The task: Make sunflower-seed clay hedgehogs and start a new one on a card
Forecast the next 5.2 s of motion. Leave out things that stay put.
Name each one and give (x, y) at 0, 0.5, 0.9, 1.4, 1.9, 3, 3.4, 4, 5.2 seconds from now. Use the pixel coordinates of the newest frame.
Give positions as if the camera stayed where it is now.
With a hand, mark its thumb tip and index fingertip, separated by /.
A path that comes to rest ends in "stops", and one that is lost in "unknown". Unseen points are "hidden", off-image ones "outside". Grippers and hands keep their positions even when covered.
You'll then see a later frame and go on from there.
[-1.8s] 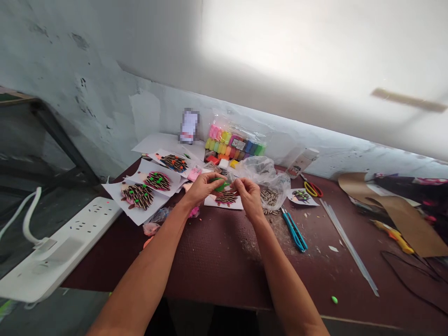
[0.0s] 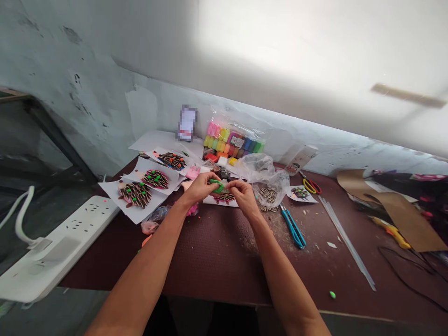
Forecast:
green clay in clear plastic wrapper: (219, 188) (219, 189) (218, 189) (218, 188) (204, 195) (209, 192) (208, 192) (208, 198) (202, 193)
left hand: (222, 187)/(221, 182) (225, 183)/(220, 182) (226, 185)/(221, 183) (223, 187)/(221, 183) (224, 175)/(220, 186) (226, 183)/(223, 181) (227, 179)/(220, 184) (230, 181)/(219, 193) (218, 173)/(217, 178)

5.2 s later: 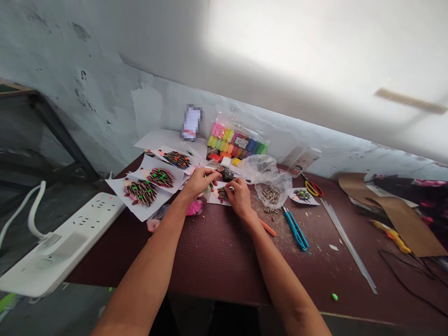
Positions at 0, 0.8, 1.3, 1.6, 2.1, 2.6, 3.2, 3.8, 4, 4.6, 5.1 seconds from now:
green clay in clear plastic wrapper: (206, 192) (207, 191) (216, 180) (217, 180) (218, 182) (221, 183) (222, 185) (222, 187) (221, 186) (213, 184) (213, 187)
left hand: (223, 173)/(221, 178) (220, 174)/(221, 178) (219, 177)/(221, 172) (225, 181)/(221, 178) (224, 183)/(221, 178) (227, 185)/(224, 181) (231, 184)/(226, 182) (230, 183)/(227, 182) (229, 183)/(227, 182) (222, 162)/(222, 178) (226, 170)/(222, 182)
right hand: (227, 187)/(223, 188) (229, 187)/(225, 186) (230, 182)/(228, 187) (232, 183)/(232, 188) (231, 186)/(226, 187) (227, 188)/(226, 189) (227, 188)/(223, 188) (228, 190)/(224, 190) (227, 191)/(226, 194) (237, 184)/(233, 182) (234, 185)/(235, 190)

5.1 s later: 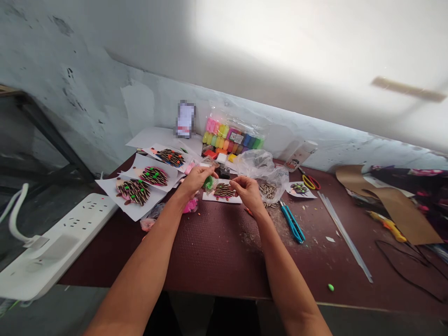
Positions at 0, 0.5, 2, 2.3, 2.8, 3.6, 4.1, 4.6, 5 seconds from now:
green clay in clear plastic wrapper: (208, 184) (209, 193) (210, 192) (210, 191) (206, 186) stops
left hand: (220, 166)/(217, 178) (229, 185)/(223, 189) (230, 177)/(218, 191) (228, 175)/(219, 191) (221, 171)/(219, 180) stops
right hand: (229, 181)/(231, 186) (222, 186)/(222, 186) (221, 183)/(222, 186) (225, 182)/(225, 186) (225, 189)/(223, 191) (224, 190)/(222, 192) (224, 189)/(221, 192) (224, 189)/(221, 191) (231, 190)/(224, 193)

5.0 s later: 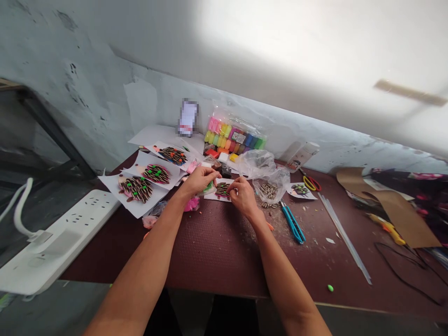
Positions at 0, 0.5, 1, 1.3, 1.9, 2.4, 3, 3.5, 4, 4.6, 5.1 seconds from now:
green clay in clear plastic wrapper: (209, 187) (208, 187) (208, 187) (209, 182) (217, 181) (221, 178) (218, 182) (219, 181) (220, 180) (213, 174) (213, 173)
left hand: (221, 173)/(220, 181) (223, 173)/(220, 182) (223, 173)/(220, 182) (216, 165)/(217, 174) (223, 175)/(222, 170) (228, 181)/(226, 175) (220, 181)/(224, 178) (223, 184)/(224, 177) (228, 185)/(226, 177) (218, 177)/(217, 171) (217, 174)/(216, 169)
right hand: (232, 190)/(225, 192) (231, 190)/(222, 191) (231, 189)/(225, 190) (225, 184)/(222, 187) (227, 181)/(225, 177) (230, 179)/(231, 183) (231, 181)/(225, 179) (229, 185)/(224, 183) (227, 184)/(225, 185) (239, 174)/(236, 176) (235, 178)/(236, 186)

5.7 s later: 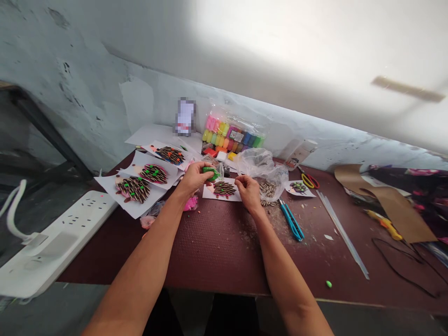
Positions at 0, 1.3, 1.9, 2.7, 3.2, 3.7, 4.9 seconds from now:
right hand: (235, 181)/(233, 181) (230, 182)/(227, 183) (231, 184)/(228, 185) (234, 184)/(229, 182) (226, 179)/(227, 180) (228, 178)/(228, 179) (222, 185)/(221, 184)

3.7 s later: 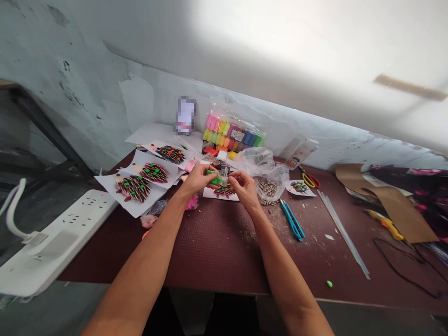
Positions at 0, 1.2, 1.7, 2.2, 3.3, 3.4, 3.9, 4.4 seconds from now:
left hand: (221, 176)/(218, 174) (222, 179)/(220, 174) (220, 176)/(221, 175) (221, 179)/(222, 177) (216, 182)/(222, 175) (215, 182)/(222, 176) (220, 186)/(220, 174) (219, 183)/(224, 173)
right hand: (229, 177)/(229, 178) (223, 185)/(222, 184) (223, 184)/(219, 182) (222, 183)/(220, 185) (222, 188)/(221, 190) (223, 187)/(220, 189) (221, 186)/(218, 187) (223, 188)/(222, 187)

